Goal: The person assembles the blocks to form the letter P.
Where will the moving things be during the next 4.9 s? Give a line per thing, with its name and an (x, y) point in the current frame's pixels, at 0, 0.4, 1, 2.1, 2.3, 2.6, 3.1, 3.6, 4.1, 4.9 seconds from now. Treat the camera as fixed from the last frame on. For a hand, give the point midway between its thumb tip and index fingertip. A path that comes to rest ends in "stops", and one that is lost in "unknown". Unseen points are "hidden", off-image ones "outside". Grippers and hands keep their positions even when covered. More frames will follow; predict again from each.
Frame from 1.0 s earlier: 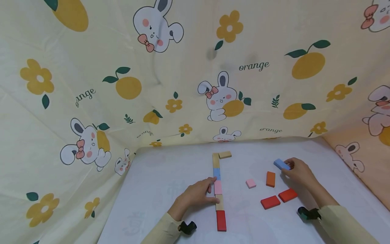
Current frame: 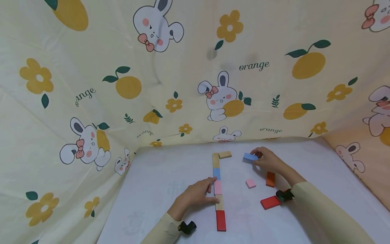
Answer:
light blue rectangular block: (250, 157) (245, 155) (240, 154) stops
right hand: (255, 158) (249, 156) (245, 155) (243, 155) (243, 155) (243, 155) (243, 155) (246, 155) (259, 162) (273, 179)

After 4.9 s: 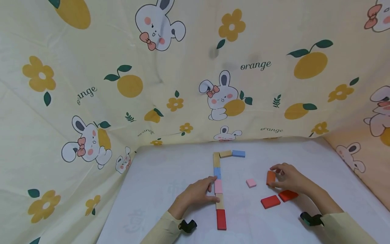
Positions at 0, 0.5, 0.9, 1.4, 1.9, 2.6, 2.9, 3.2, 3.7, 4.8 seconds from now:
orange rectangular block: (271, 178) (271, 177) (264, 171) (255, 165) (251, 163) stops
right hand: (273, 178) (274, 179) (266, 172) (258, 165) (254, 163) (252, 161) (252, 160) (252, 161) (252, 160) (256, 181)

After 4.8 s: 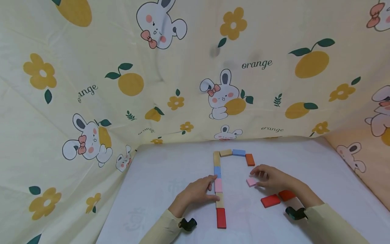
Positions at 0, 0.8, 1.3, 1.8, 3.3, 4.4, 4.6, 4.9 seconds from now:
small pink square block: (251, 182) (246, 178) (237, 175) (231, 175) (225, 174) stops
right hand: (256, 180) (249, 180) (241, 176) (234, 176) (228, 176) (242, 179) (249, 183) (260, 188)

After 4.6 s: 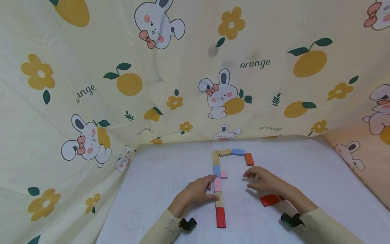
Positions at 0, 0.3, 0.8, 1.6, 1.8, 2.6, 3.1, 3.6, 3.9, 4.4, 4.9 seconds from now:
red rectangular block: (270, 200) (270, 200) (269, 200) (268, 198) (264, 194) (246, 180) (239, 175) (236, 174) stops
right hand: (248, 182) (259, 187) (268, 196) (269, 198) (265, 195) (247, 181) (241, 176) (237, 174) stops

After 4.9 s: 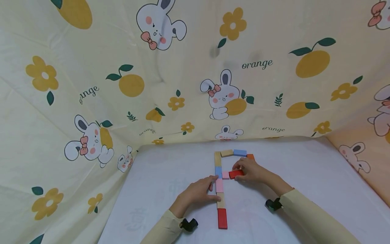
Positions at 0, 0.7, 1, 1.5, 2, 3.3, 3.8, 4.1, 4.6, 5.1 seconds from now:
red rectangular block: (285, 196) (285, 196) (285, 196) (288, 195) (290, 195) (269, 179) (257, 174) (253, 172) (251, 171) (250, 170)
right hand: (238, 174) (255, 177) (266, 181) (283, 190) (290, 195) (270, 182) (259, 175) (255, 172) (252, 172) (251, 172)

